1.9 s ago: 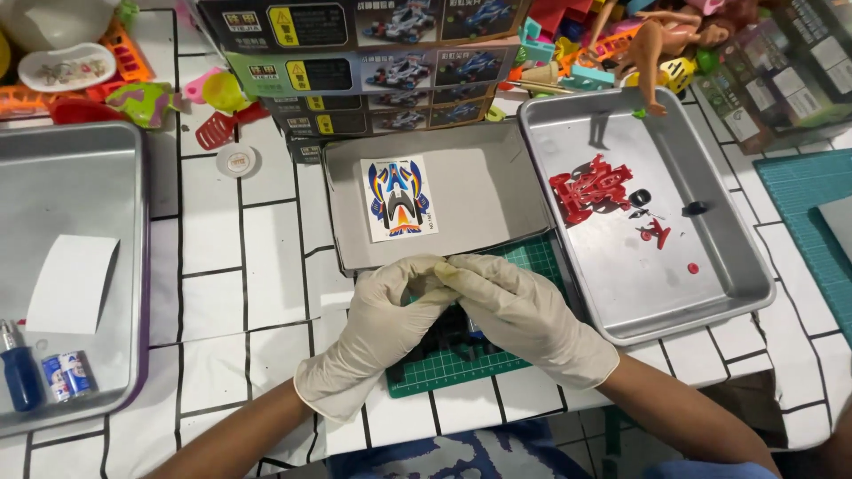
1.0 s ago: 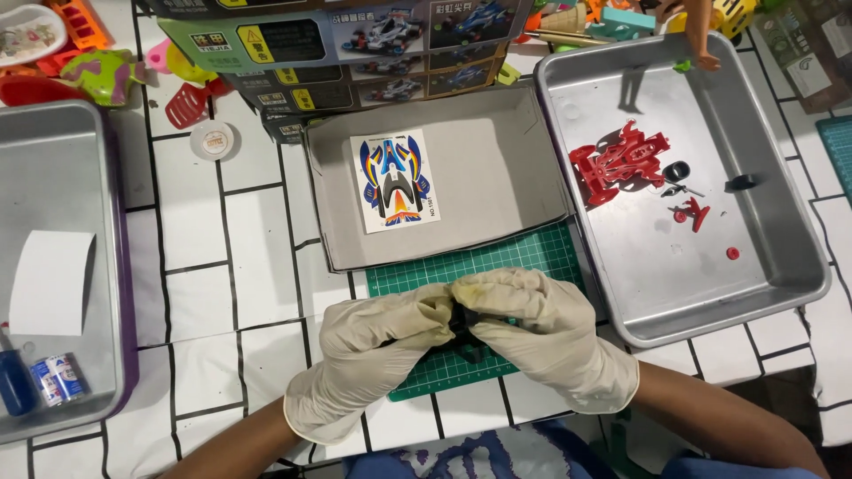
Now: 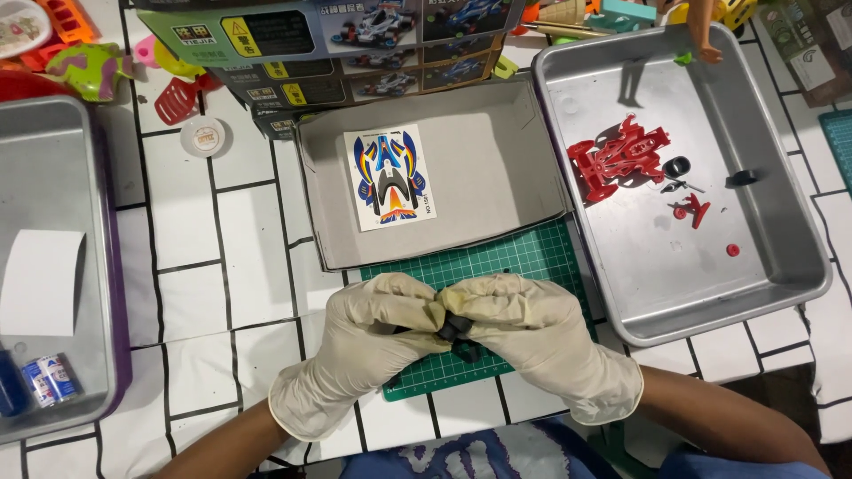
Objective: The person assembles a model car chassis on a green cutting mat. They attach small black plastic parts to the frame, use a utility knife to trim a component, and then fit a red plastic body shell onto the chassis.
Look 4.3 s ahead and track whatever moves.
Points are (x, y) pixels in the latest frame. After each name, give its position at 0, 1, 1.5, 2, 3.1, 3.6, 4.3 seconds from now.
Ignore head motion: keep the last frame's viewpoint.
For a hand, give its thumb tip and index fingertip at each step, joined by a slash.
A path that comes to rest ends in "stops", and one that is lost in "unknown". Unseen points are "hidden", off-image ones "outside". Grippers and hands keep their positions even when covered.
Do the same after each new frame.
black toy wheel: (455, 325) (459, 339) (456, 319) (458, 304) hidden hidden (479, 209)
left hand: (445, 356)/(435, 322) (406, 341)/(431, 313) (450, 334)/(448, 314) (451, 318)/(436, 279) (417, 291)/(404, 281) (418, 296)/(415, 282) (418, 310)/(418, 301)
right hand: (463, 341)/(460, 307) (471, 335)/(458, 307) (460, 330)/(457, 292) (470, 317)/(469, 285) (494, 326)/(495, 291) (567, 249)/(496, 204) (498, 229)/(473, 203)

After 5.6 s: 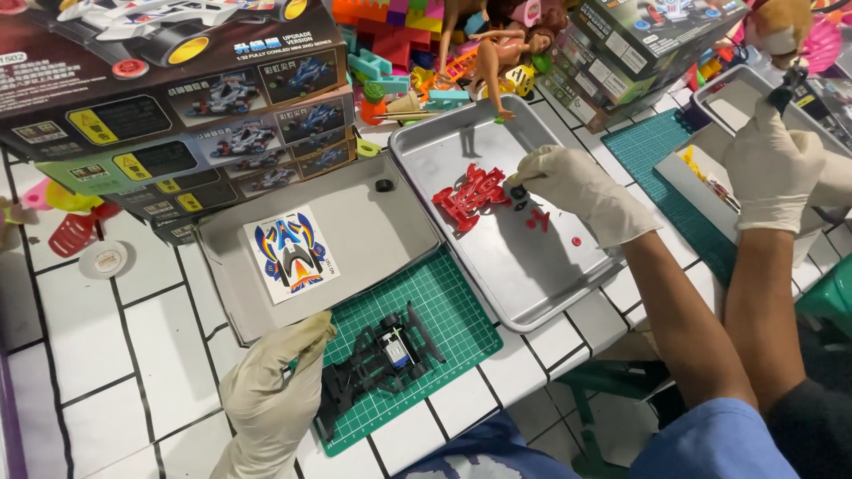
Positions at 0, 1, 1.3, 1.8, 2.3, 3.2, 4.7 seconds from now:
black toy wheel: (518, 193) (518, 193) (513, 193) (524, 157) (466, 218) (347, 343) (428, 256)
left hand: (303, 355)/(319, 333) (331, 341)/(321, 330) (328, 340)/(319, 328) (327, 335)/(324, 331) (323, 334)/(318, 331) (335, 346)/(331, 339) (336, 334)/(312, 315)
right hand: (525, 188)/(508, 185) (520, 192)/(508, 185) (517, 193)/(507, 185) (521, 171)/(507, 142) (362, 347)/(341, 313) (335, 357)/(332, 325) (415, 276)/(402, 253)

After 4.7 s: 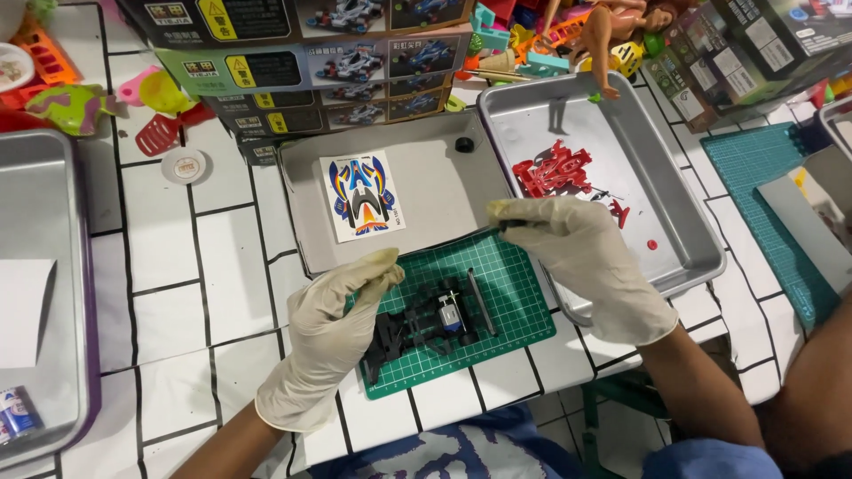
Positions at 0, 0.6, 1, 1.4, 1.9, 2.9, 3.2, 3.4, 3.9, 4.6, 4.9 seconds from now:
black toy wheel: (511, 224) (386, 146) (386, 146) (386, 146) (390, 144) (402, 212) (390, 246) (413, 273) (421, 305) (418, 312) (419, 329)
thin metal axle: (617, 191) (617, 191) (617, 191) (617, 191) (624, 179) (575, 255) (541, 270) (515, 281) (429, 317) (432, 321) (445, 334)
left hand: (413, 282)/(395, 257) (374, 278)/(378, 256) (391, 279)/(396, 258) (378, 214)/(377, 203) (421, 162)/(415, 152) (426, 202)/(412, 190) (395, 241)/(402, 228) (411, 265)/(427, 257) (414, 301)/(429, 311) (425, 323)/(414, 302) (414, 340)/(399, 344)
right hand: (502, 241)/(493, 214) (517, 146)/(504, 130) (628, 191)/(619, 183) (639, 195)/(626, 191) (629, 196)/(619, 192) (570, 261)/(550, 250) (593, 261)/(562, 243) (504, 317)/(477, 288) (449, 342)/(449, 317) (450, 345)/(450, 324) (460, 359)/(443, 342)

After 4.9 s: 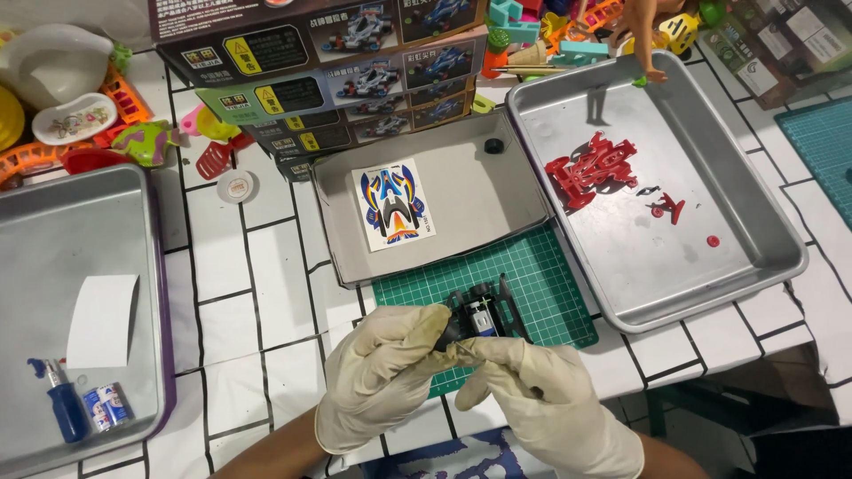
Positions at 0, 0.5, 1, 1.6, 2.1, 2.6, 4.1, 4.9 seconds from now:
black toy wheel: (446, 338) (452, 340) (461, 330) (468, 320) (457, 375) (457, 419) hidden (455, 411)
left hand: (439, 350)/(424, 354) (456, 360)/(444, 344) (468, 339)/(470, 325) (435, 333)/(427, 300) (450, 366)/(472, 355) (457, 412)/(450, 398) (420, 391)/(393, 327) (425, 379)/(392, 324)
right hand: (484, 370)/(468, 352) (492, 360)/(477, 338) (489, 352)/(482, 327) (503, 343)/(497, 321) (494, 361)/(486, 340) (501, 391)/(463, 383) (478, 430)/(449, 418) (460, 406)/(458, 400)

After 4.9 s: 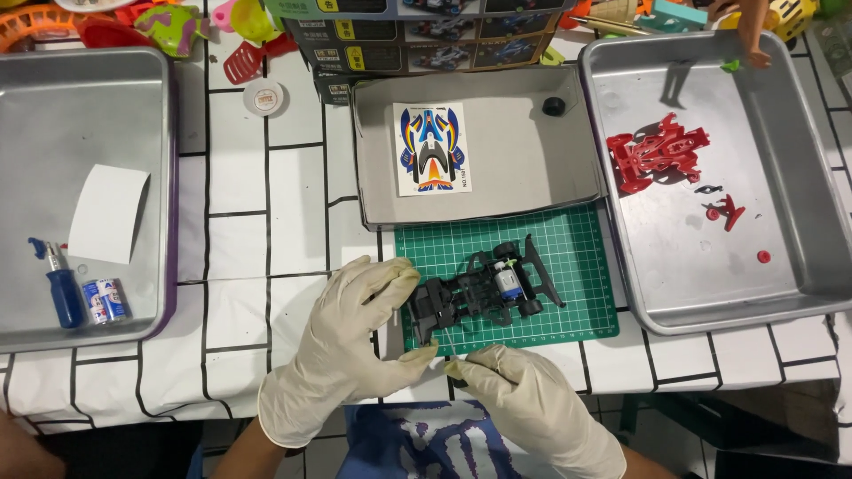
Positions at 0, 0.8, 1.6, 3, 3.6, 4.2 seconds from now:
black toy wheel: (457, 378) (455, 352) hidden hidden (459, 350) (468, 348)
left hand: (438, 343)/(416, 281) (443, 355)/(419, 289) (426, 326)/(413, 297) (412, 310)/(412, 283) (427, 317)/(409, 303) (439, 332)/(436, 324)
right hand: (461, 373)/(458, 367) (476, 359)/(459, 337) (484, 357)/(471, 334) (479, 353)/(464, 331) (451, 351)/(457, 333) (458, 361)/(480, 343)

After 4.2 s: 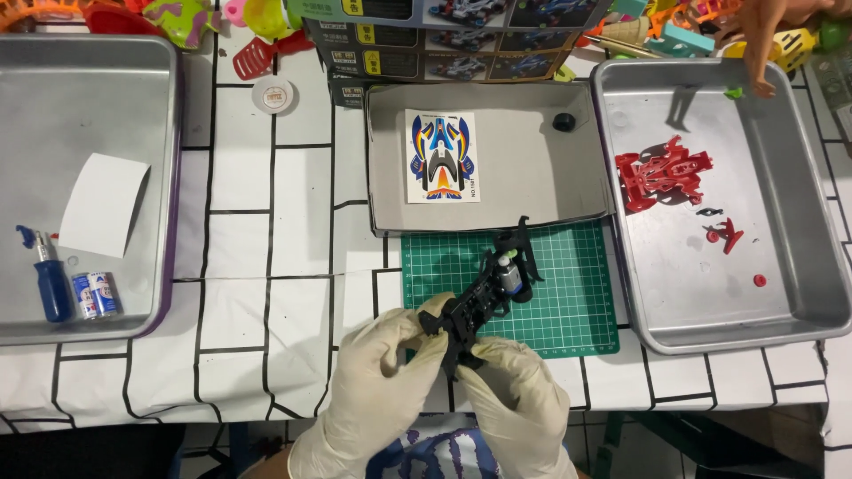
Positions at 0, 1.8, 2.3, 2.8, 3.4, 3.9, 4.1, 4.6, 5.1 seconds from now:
black model car chassis: (479, 299) (532, 342) (545, 352) (485, 329) (470, 314) (465, 322) (483, 339) (495, 355) (499, 355)
right hand: (460, 372)/(484, 355) (490, 398)/(497, 368) (495, 394)/(510, 359) (508, 368)/(504, 346) (515, 349)/(506, 325) (515, 350)/(510, 334) (518, 355)/(511, 356) (552, 344)/(570, 353) (570, 357)/(583, 359)

